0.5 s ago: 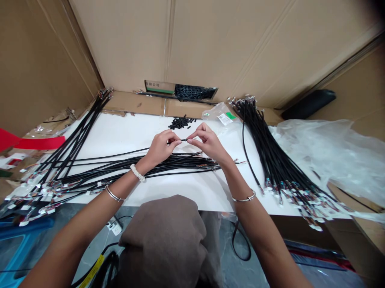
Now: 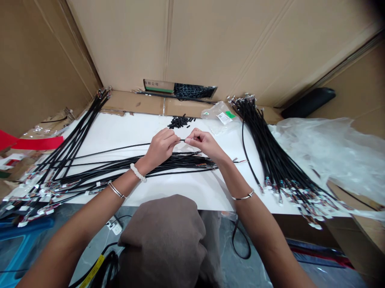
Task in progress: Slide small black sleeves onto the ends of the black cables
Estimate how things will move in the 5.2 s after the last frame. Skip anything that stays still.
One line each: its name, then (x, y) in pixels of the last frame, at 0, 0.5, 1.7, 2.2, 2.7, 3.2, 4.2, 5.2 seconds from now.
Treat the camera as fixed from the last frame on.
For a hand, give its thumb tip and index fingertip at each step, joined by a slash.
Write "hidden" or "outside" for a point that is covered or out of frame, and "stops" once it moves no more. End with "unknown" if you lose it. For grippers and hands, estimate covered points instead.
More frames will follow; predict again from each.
black cable with wire ends: (113, 149) (113, 152) (112, 152) (111, 151) (110, 153) stops
red thread snips: hidden hidden (203, 137) (203, 137) (207, 127) (190, 136) stops
small black sleeve: (183, 140) (184, 139) (185, 139) (183, 138) (181, 135) (178, 132) stops
right hand: (184, 140)/(187, 143) (185, 139)/(187, 141) (208, 137)/(205, 138) (205, 138)/(204, 139) (206, 129)/(203, 128) (184, 136)/(184, 139) stops

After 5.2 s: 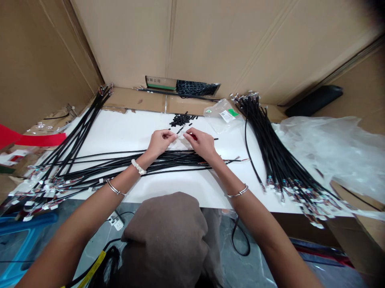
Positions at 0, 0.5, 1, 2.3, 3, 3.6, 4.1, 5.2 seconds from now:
black cable with wire ends: (112, 153) (111, 153) (110, 152) (112, 146) (112, 146) (112, 147) (114, 148) (120, 150)
red thread snips: (192, 135) (192, 136) (193, 135) (193, 134) (192, 134) (191, 135) (211, 129) hidden
small black sleeve: (180, 130) (180, 130) (180, 129) (181, 129) (181, 130) (181, 131) (182, 131) (187, 137)
right hand: (185, 134)/(184, 136) (185, 134)/(185, 136) (186, 133)/(186, 134) (187, 134)/(190, 133) (187, 134)/(188, 133) (185, 135)/(187, 134) (205, 126)/(206, 127) (190, 137)/(188, 136)

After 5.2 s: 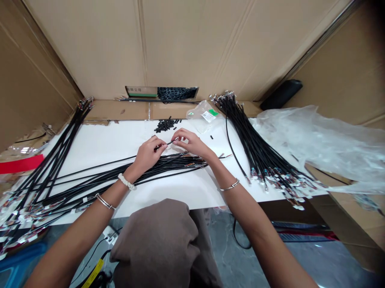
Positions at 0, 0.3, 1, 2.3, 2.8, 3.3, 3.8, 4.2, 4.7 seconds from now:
black cable with wire ends: (102, 165) (101, 163) (101, 156) (100, 160) (98, 165) (100, 160) (101, 160) (103, 159) (104, 165)
left hand: (166, 145)/(166, 148) (167, 146)/(167, 148) (163, 148)/(169, 150) (166, 146)/(167, 150) (166, 148)/(164, 156) (167, 148)/(166, 151) (166, 148)/(165, 153) (165, 144)/(165, 147) (171, 144)/(171, 147)
right hand: (173, 142)/(172, 142) (173, 143)/(173, 146) (174, 147)/(177, 151) (171, 146)/(174, 151) (170, 147)/(174, 150) (171, 148)/(174, 151) (169, 148)/(174, 153) (175, 135)/(178, 143) (172, 137)/(178, 144)

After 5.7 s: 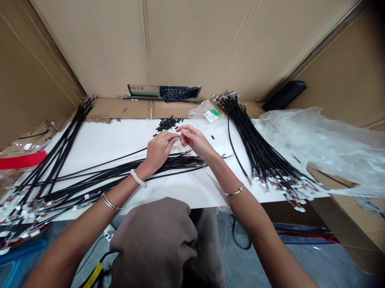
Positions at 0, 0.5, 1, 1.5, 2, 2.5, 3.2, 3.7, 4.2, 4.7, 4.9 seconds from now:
black cable with wire ends: (109, 162) (112, 161) (111, 160) (106, 162) (107, 162) (107, 161) (106, 161) (105, 162) (105, 162) (102, 160) (103, 159)
small black sleeve: (212, 137) (212, 137) (206, 131) (199, 125) (177, 135) (177, 135) (177, 136) (175, 140) (174, 139) (170, 142) (170, 142)
left hand: (177, 138)/(179, 139) (182, 136)/(182, 136) (178, 137)/(179, 139) (175, 135)/(176, 138) (175, 135)/(176, 137) (176, 136)/(177, 138) (175, 137)/(176, 141) (174, 140)/(172, 137) (170, 142)/(167, 149) (166, 144)/(164, 147) (168, 144)/(164, 146)
right hand: (181, 130)/(178, 131) (181, 132)/(180, 124) (215, 134)/(215, 132) (198, 126)/(198, 126) (178, 137)/(179, 135) (179, 137)/(180, 136) (178, 136)/(179, 137) (176, 137)/(177, 139) (176, 137)/(178, 140) (175, 139)/(176, 141) (174, 138)/(176, 143)

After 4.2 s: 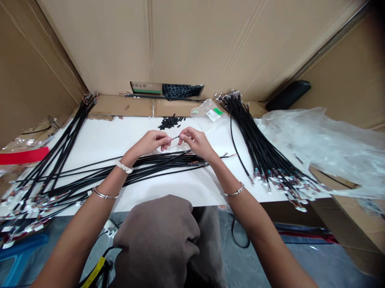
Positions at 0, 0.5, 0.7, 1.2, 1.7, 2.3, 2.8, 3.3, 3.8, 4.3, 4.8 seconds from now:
small black sleeve: (177, 137) (173, 140) (173, 140) (174, 140) (174, 142) (175, 142) (172, 142) (172, 142) (172, 143) (173, 141) (173, 138)
right hand: (179, 135)/(180, 138) (178, 137)/(178, 140) (177, 137)/(178, 141) (178, 136)/(178, 144) (174, 137)/(176, 146) (175, 137)/(178, 146) (174, 142)/(176, 144) (175, 141)/(177, 145) (173, 143)/(175, 147) (175, 139)/(178, 145) (182, 134)/(185, 140)

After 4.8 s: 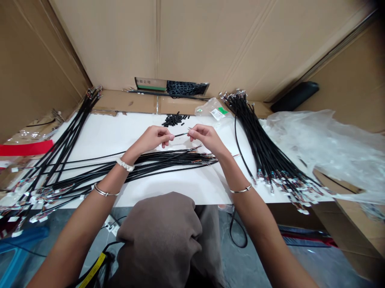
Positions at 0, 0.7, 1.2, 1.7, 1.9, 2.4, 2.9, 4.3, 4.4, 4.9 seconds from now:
black cable with wire ends: (113, 154) (107, 160) hidden hidden hidden hidden hidden hidden hidden hidden
black cable with wire ends: hidden hidden hidden hidden hidden hidden (72, 151) (111, 148) stops
small black sleeve: hidden hidden hidden hidden (175, 121) (181, 115) (194, 121) hidden hidden hidden
left hand: (176, 138)/(172, 143) (173, 131)/(171, 147) (161, 123)/(162, 131) (140, 110)/(141, 117) (113, 109)/(110, 110) (89, 117)/(84, 112) (105, 98)/(106, 97) (183, 132)/(184, 132) stops
right hand: (187, 131)/(189, 137) (195, 128)/(194, 128) (185, 124)/(183, 125) (178, 122)/(177, 123) (177, 122)/(174, 122) (182, 114)/(182, 112) (192, 121)/(194, 119) (187, 129)/(189, 133) stops

